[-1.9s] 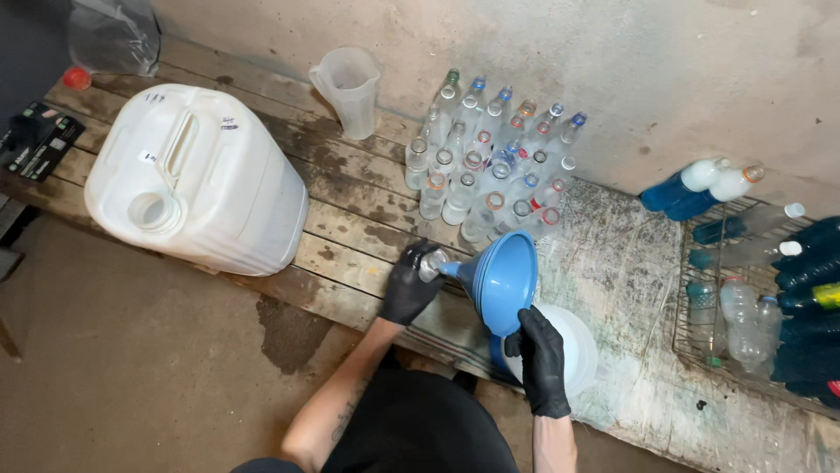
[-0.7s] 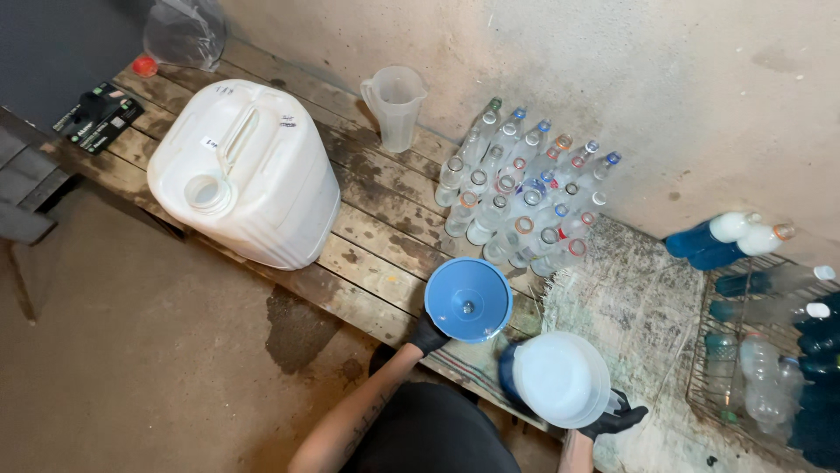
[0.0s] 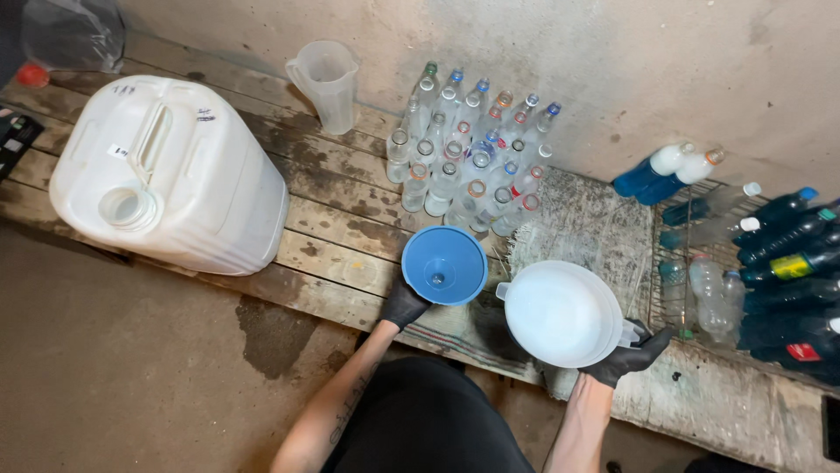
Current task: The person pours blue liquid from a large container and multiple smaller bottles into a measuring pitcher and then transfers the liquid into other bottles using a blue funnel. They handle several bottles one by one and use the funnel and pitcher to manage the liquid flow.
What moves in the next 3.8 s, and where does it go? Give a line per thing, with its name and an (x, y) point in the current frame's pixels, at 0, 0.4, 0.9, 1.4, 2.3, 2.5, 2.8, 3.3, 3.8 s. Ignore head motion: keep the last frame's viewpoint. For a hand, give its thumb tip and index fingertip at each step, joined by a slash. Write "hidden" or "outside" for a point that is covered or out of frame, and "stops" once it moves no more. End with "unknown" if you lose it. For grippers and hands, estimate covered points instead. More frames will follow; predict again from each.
blue plastic funnel: (444, 265) (446, 271) (450, 274) (455, 280) stops
wide translucent measuring pitcher: (562, 314) (549, 299) stops
left hand: (431, 280)/(429, 264) (438, 290)/(431, 283) (440, 292)/(436, 289) stops
right hand: (662, 325)/(637, 339) (681, 301)/(670, 280) (682, 292)/(678, 285) (694, 301)/(708, 281) (692, 295)/(655, 306) (690, 293)/(664, 279) (688, 291)/(668, 271) (693, 295)/(659, 311) (688, 291)/(649, 314)

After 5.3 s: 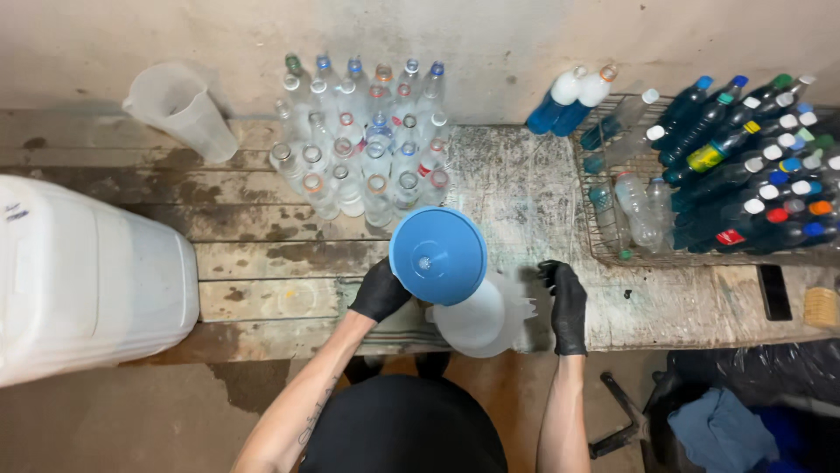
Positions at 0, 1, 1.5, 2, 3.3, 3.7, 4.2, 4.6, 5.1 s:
blue plastic funnel: (437, 256) (533, 299) (573, 317) (511, 285) (361, 300) (369, 293) (372, 297) (378, 294) (384, 296)
wide translucent measuring pitcher: (480, 317) (480, 317) (480, 317) (480, 317) (480, 317) (480, 315) (468, 311) (488, 301) (468, 296)
clear glass bottle: hidden (543, 106) (524, 114) stops
left hand: (419, 279)/(416, 262) (555, 100)/(545, 82) (560, 155)/(557, 140) (377, 198)/(358, 153) (348, 307)/(350, 304) (358, 305)/(358, 306) (361, 314)/(355, 309) (370, 310)/(363, 305) (372, 312)/(370, 309)

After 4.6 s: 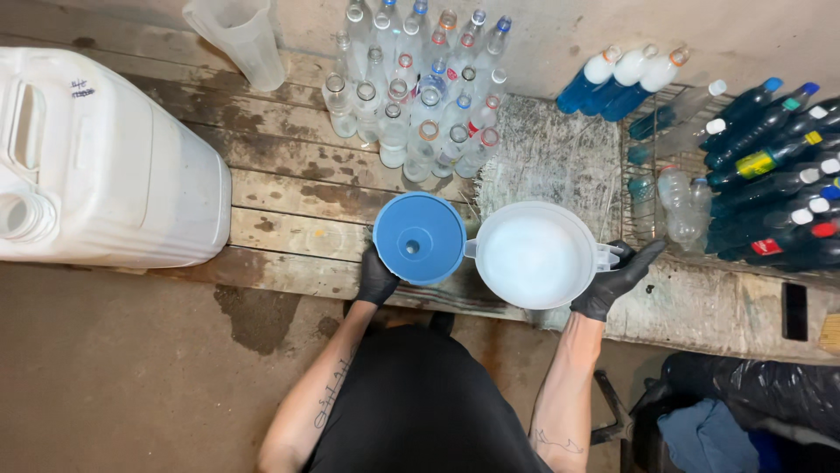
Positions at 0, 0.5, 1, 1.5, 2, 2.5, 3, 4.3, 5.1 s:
blue plastic funnel: (419, 238) (424, 240) (431, 241) (432, 240) (430, 239) (431, 237) (428, 238) (427, 237) (498, 216)
wide translucent measuring pitcher: (535, 255) (521, 243) (524, 245) (523, 244) (521, 243) (517, 242) (519, 239) (507, 269) (505, 281)
left hand: (408, 252)/(402, 246) (410, 254)/(408, 251) (417, 257)/(413, 251) (418, 258)/(412, 250) (418, 256)/(414, 250) (418, 257)/(414, 251) (414, 255)/(412, 251) (413, 258)/(409, 250) (465, 226)/(466, 208)
right hand: (661, 244)/(610, 252) (656, 212)/(597, 226) (657, 204)/(599, 230) (658, 203)/(600, 224) (649, 200)/(597, 220) (646, 194)/(595, 215) (643, 192)/(594, 215) (594, 264)/(560, 280) (538, 228)/(538, 218)

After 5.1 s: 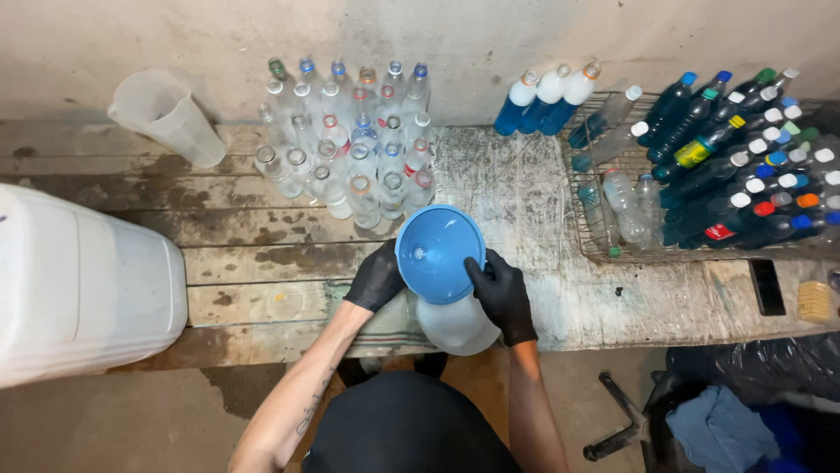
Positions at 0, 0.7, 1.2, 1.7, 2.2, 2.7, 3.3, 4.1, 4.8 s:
blue plastic funnel: (440, 254) (534, 353) (533, 334) (532, 315) (449, 291) (382, 301) (360, 283) (383, 279) (388, 282)
wide translucent measuring pitcher: (458, 323) (458, 323) (458, 323) (458, 323) (458, 323) (458, 323) (461, 309) (468, 308) (415, 318)
clear glass bottle with grey rim: (332, 193) (332, 193) (332, 193) (384, 193) (344, 238) (336, 297) hidden hidden hidden
left hand: (413, 267)/(412, 248) (516, 105)/(506, 86) (504, 92)/(494, 69) (411, 179)/(408, 167) (345, 243)/(331, 226) (356, 306)/(351, 290) (354, 305)/(353, 296) (373, 307)/(370, 302) (373, 308)/(375, 304)
right hand: (473, 262)/(474, 251) (569, 355)/(569, 355) unknown

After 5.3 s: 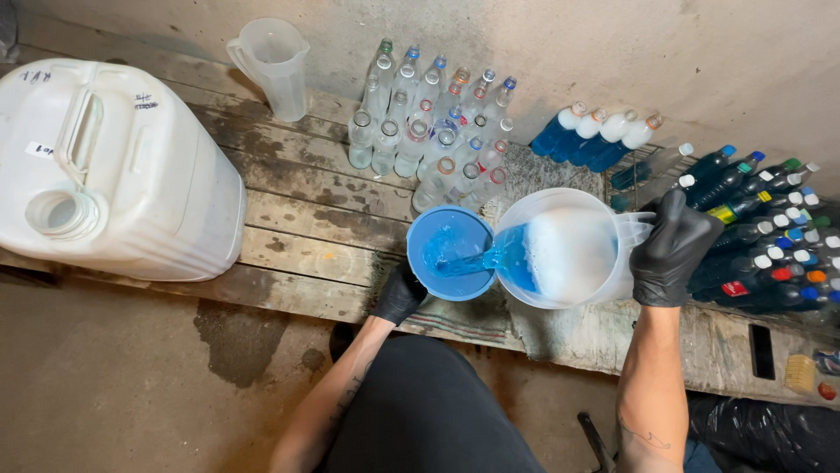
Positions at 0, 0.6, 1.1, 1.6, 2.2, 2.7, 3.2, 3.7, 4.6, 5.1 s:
blue plastic funnel: (450, 252) (448, 257) (447, 258) (447, 262) (445, 262) (444, 264) stops
wide translucent measuring pitcher: (562, 248) (564, 250) (566, 252) (568, 255) (568, 254) (571, 255) (572, 256) (570, 257) (568, 280) (508, 302)
right hand: (676, 196)/(656, 235) (678, 198)/(650, 233) (676, 202)/(656, 239) (677, 206)/(662, 240) (677, 201)/(649, 240) (676, 202)/(650, 238) (679, 201)/(664, 248) (674, 200)/(668, 250) (669, 270)/(639, 279) (582, 299)/(558, 299)

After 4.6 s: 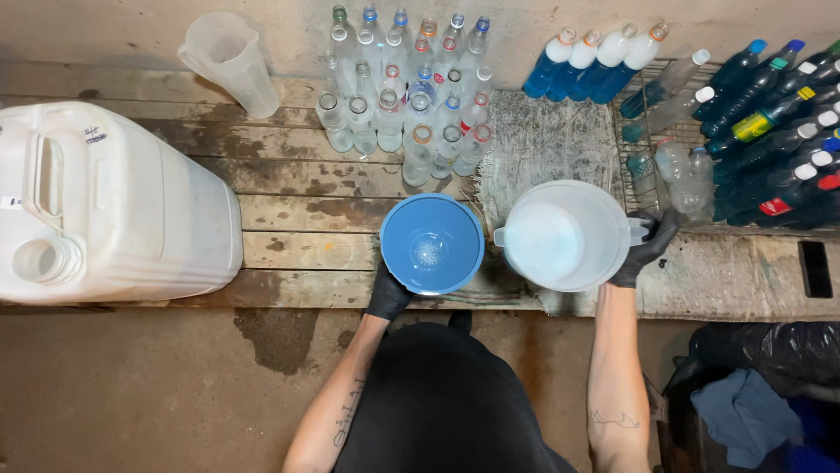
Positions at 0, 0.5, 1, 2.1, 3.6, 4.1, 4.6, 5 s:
blue plastic funnel: (432, 244) (431, 248) (476, 208) (591, 288) (452, 245) (424, 244) (434, 237) (442, 235)
wide translucent measuring pitcher: (566, 236) (515, 265) (521, 264) (521, 264) (521, 264) (515, 260) (559, 238) (544, 227)
left hand: (424, 260)/(419, 245) (431, 257)/(426, 246) (484, 220)/(482, 197) (555, 23)/(547, 23) (429, 237)/(424, 214) (394, 234)/(398, 233) (425, 253)/(425, 245) (431, 258)/(427, 245)
right hand: (675, 209)/(643, 224) (593, 250)/(567, 253) (531, 212)/(522, 190) (617, 313)/(621, 297) (528, 246)/(510, 237) (594, 247)/(563, 250) (685, 207)/(672, 205) (670, 161)/(632, 168)

